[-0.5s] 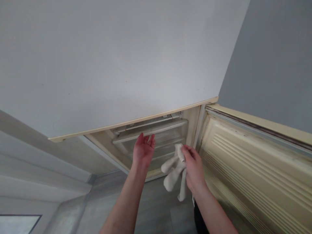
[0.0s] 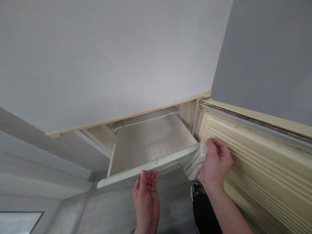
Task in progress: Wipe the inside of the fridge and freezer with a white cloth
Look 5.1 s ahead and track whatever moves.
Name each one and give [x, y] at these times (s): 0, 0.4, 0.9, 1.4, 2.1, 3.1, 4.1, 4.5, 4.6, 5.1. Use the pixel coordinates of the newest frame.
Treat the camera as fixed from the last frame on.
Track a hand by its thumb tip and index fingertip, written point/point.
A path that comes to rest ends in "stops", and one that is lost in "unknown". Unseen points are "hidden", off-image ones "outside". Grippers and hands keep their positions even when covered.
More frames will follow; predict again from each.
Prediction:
white cloth: [196, 162] [182, 157] [152, 138] [143, 139] [130, 140] [136, 146] [142, 162] [142, 132] [142, 134] [155, 163]
translucent white freezer drawer: [149, 150] [154, 156] [162, 157] [165, 157] [164, 156] [164, 156] [165, 152] stops
left hand: [146, 172]/[147, 173] [155, 184]/[164, 183] [156, 178]/[169, 185] [158, 178]/[171, 185] [161, 176]/[166, 189] [159, 175]/[165, 185] stops
right hand: [209, 138]/[210, 139] [176, 132]/[188, 121] [149, 147]/[150, 143] unknown

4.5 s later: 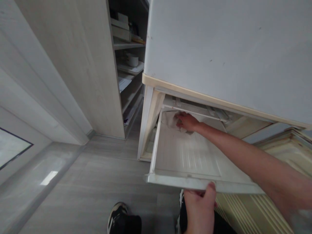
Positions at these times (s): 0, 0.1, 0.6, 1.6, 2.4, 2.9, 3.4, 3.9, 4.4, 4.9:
white cloth: [174, 120] [172, 122] [181, 158] [186, 126] [206, 149] [221, 168] [195, 119] [213, 157] [213, 155] [190, 173]
translucent white freezer drawer: [196, 155] [195, 155] [196, 152] [196, 151] [193, 151] [191, 151] [192, 152] [190, 148] [191, 147] [194, 148]
left hand: [214, 179]/[212, 192] [214, 179]/[212, 191] [214, 180]/[211, 192] [217, 178]/[216, 196] [216, 181]/[217, 202] [213, 179]/[218, 197] [215, 177]/[215, 188] [213, 178]/[213, 177] stops
right hand: [178, 124]/[176, 118] [178, 125]/[176, 122] [187, 152]/[186, 155] [193, 129]/[189, 126] unknown

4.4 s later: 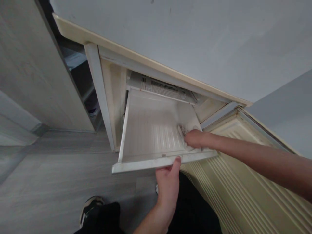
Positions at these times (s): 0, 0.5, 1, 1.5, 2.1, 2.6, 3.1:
white cloth: [183, 136] [158, 156] [172, 148] [160, 180] hidden hidden hidden
translucent white freezer drawer: [160, 131] [162, 132] [162, 133] [161, 124] [160, 115] [158, 110] [158, 110]
translucent white freezer drawer: hidden hidden hidden hidden [195, 135] [195, 135] [189, 139]
left hand: [178, 156]/[179, 155] [179, 155]/[178, 154] [182, 154]/[181, 151] [170, 143]/[168, 152] [164, 111]/[167, 110] [157, 121]/[157, 124] [153, 132]/[155, 134]
right hand: [190, 142]/[190, 141] [143, 158]/[147, 163] [177, 144]/[181, 151] [161, 175]/[162, 185] [144, 183]/[144, 183] [159, 181]/[155, 178] [167, 183]/[162, 183]

